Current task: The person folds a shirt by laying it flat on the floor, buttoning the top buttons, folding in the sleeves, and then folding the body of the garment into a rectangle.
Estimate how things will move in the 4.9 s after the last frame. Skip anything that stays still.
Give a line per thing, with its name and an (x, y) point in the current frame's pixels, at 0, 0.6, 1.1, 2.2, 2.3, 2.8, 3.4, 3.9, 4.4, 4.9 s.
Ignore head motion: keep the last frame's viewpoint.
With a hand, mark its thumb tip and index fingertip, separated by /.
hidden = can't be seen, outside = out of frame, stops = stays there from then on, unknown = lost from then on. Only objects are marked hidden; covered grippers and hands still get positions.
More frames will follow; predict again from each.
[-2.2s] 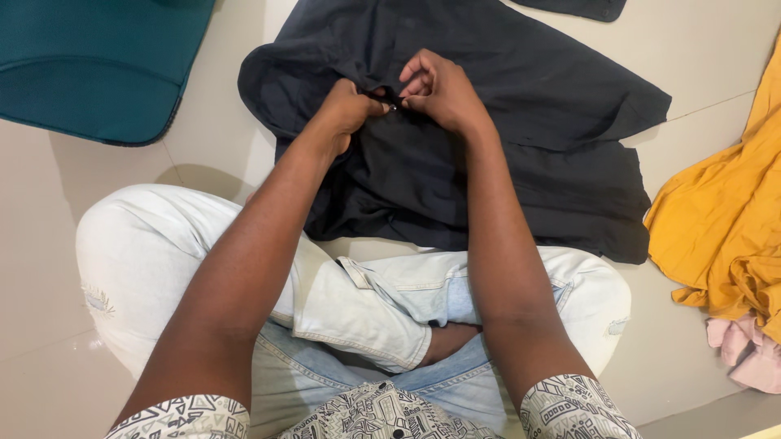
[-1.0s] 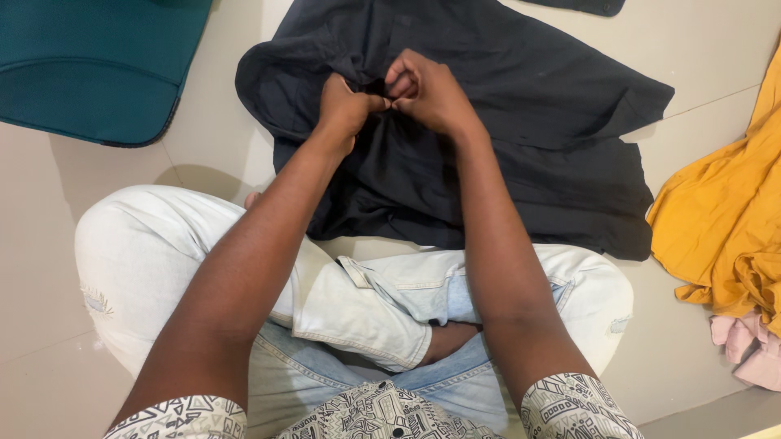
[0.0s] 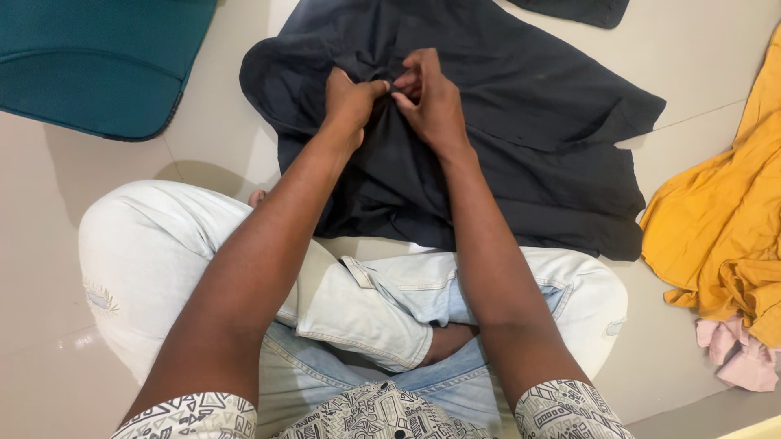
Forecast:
dark navy button-up shirt: (410, 139) (411, 136) (408, 133) (426, 122) (429, 120) (440, 122) (438, 123) (439, 127) (451, 125) (444, 137)
left hand: (386, 85)/(370, 68) (387, 82)/(369, 70) (389, 81)/(379, 78) (390, 68)/(371, 57) (389, 60)/(369, 60) (422, 91)/(408, 98) (418, 94)/(417, 95) (418, 98)/(419, 99) (437, 115)/(434, 110) (432, 108)/(431, 106)
right hand: (394, 94)/(408, 63) (397, 91)/(418, 74) (404, 85)/(421, 79) (421, 98)/(420, 74) (428, 85)/(426, 72) (430, 79)/(434, 77) (436, 82)/(434, 75) (446, 104)/(438, 75) (467, 93)/(477, 75) (441, 118)/(444, 108)

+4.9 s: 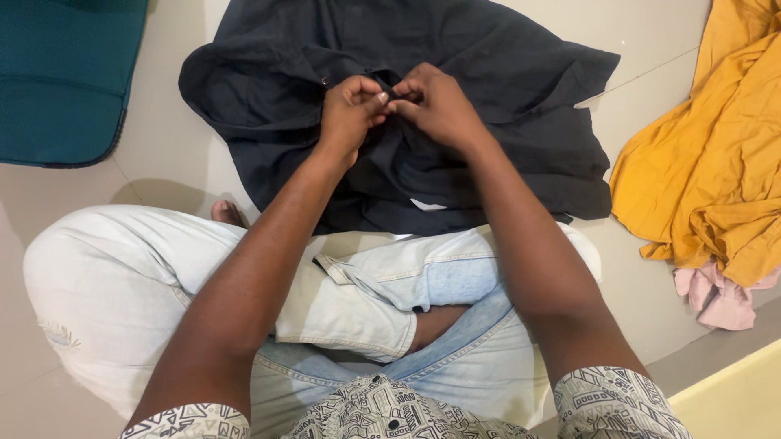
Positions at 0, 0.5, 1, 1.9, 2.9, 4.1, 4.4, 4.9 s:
left hand: (385, 95)/(384, 93) (387, 94)/(384, 93) (386, 106)/(385, 107) (397, 112)/(384, 95) (398, 107)/(380, 91) (397, 101)/(372, 84) stops
right hand: (395, 105)/(397, 94) (404, 94)/(410, 98) (415, 80)/(418, 78) (416, 104)/(408, 88) (417, 88)/(424, 61) (409, 94)/(418, 70) stops

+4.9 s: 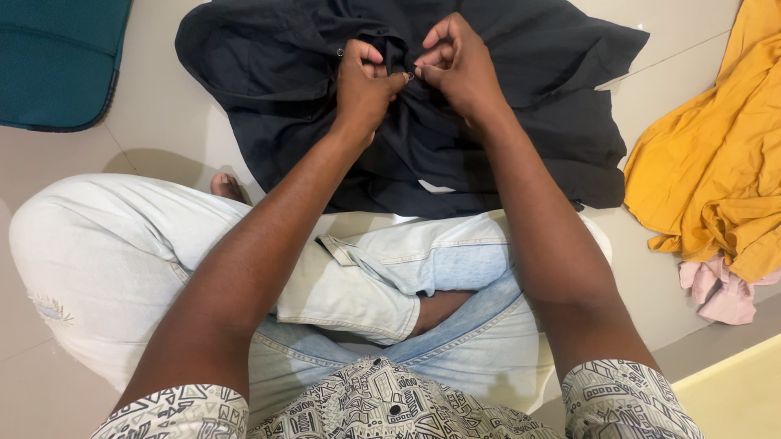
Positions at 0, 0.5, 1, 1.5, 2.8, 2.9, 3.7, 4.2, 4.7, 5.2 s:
left hand: (407, 76)/(378, 58) (407, 75)/(379, 56) (410, 75)/(382, 56) (410, 73)/(380, 56) (398, 41)/(380, 47) (402, 46)/(378, 47) (402, 54)/(376, 44) (408, 58)/(379, 32) (407, 66)/(381, 34) (398, 52)/(376, 36)
right hand: (419, 69)/(430, 42) (424, 65)/(435, 35) (422, 68)/(438, 36) (421, 66)/(435, 40) (412, 70)/(412, 56) (410, 68)/(411, 57) (414, 62)/(426, 56) (421, 56)/(425, 45) (418, 58)/(419, 60) (470, 71)/(477, 61)

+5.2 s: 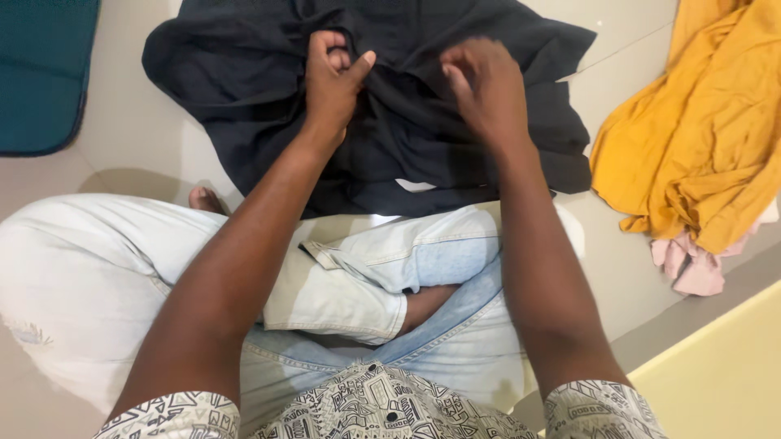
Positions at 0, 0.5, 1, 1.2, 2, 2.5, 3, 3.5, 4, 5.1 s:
dark navy button-up shirt: (381, 95) (395, 94) (423, 102) (433, 105) (433, 109) (424, 110) (418, 109) (420, 109) (417, 108) (412, 110)
left hand: (371, 55)/(348, 40) (375, 62)/(358, 46) (417, 103)/(411, 101) (429, 103)/(422, 99) (432, 86)/(426, 85) (427, 78)/(426, 75) (425, 72)/(423, 70) (423, 72)/(421, 72) (422, 46)/(408, 57) (421, 60)/(397, 52)
right hand: (442, 71)/(448, 61) (429, 71)/(432, 63) (452, 68)/(448, 52) (451, 67)/(454, 56) (447, 60)/(455, 32) (438, 73)/(448, 48) (439, 68)/(453, 41) (435, 70)/(444, 48) (429, 74)/(437, 47) (434, 66)/(444, 57)

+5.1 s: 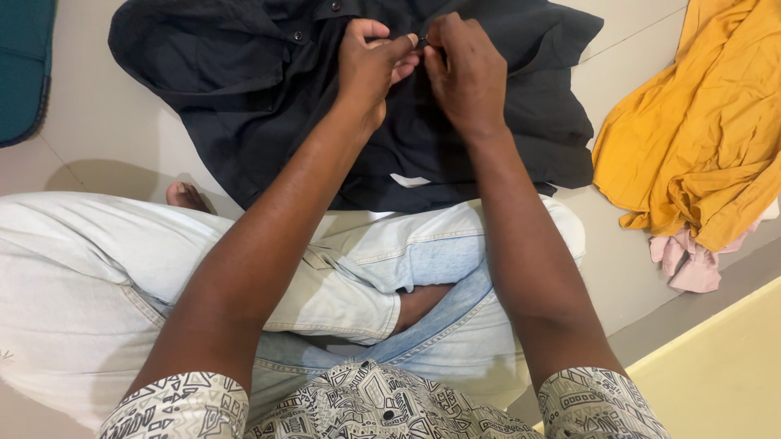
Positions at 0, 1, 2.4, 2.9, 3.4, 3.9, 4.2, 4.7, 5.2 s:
dark navy button-up shirt: (403, 94) (409, 92) (413, 91) (408, 90) (419, 92) (424, 99) (427, 98) (423, 98) (418, 98)
left hand: (412, 37)/(386, 26) (409, 38)/(385, 22) (420, 45)/(395, 14) (396, 33)/(380, 9) (415, 44)/(402, 39) (417, 85)/(413, 75) (423, 80)/(423, 79) (436, 65)/(430, 63) (426, 60)/(412, 37)
right hand: (427, 45)/(438, 35) (429, 49)/(442, 32) (435, 41)/(434, 32) (436, 49)/(441, 39) (458, 44)/(461, 38) (443, 61)/(445, 50) (444, 58)/(451, 51) (450, 48)/(456, 44) (443, 62)/(439, 52)

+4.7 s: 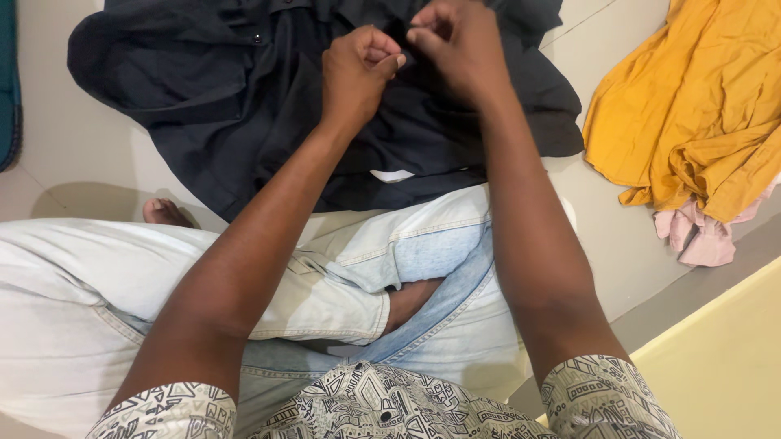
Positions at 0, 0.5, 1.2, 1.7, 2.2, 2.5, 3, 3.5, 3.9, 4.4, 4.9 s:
left hand: (402, 55)/(395, 53) (392, 50)/(374, 28) (388, 51)/(375, 12) (393, 55)/(393, 28) (388, 45)/(388, 34) (387, 42)/(386, 30) (387, 42)/(388, 33) (391, 38)/(390, 33) (388, 40)/(385, 33) (388, 37)/(383, 28) (393, 43)/(383, 26)
right hand: (414, 35)/(421, 30) (409, 51)/(404, 41) (406, 53)/(401, 44) (407, 53)/(403, 45) (405, 43)/(402, 37) (399, 48)/(400, 34) (400, 45)/(405, 32) (403, 49)/(416, 43) (399, 48)/(407, 44) (400, 51)/(406, 44) (403, 38)/(404, 34)

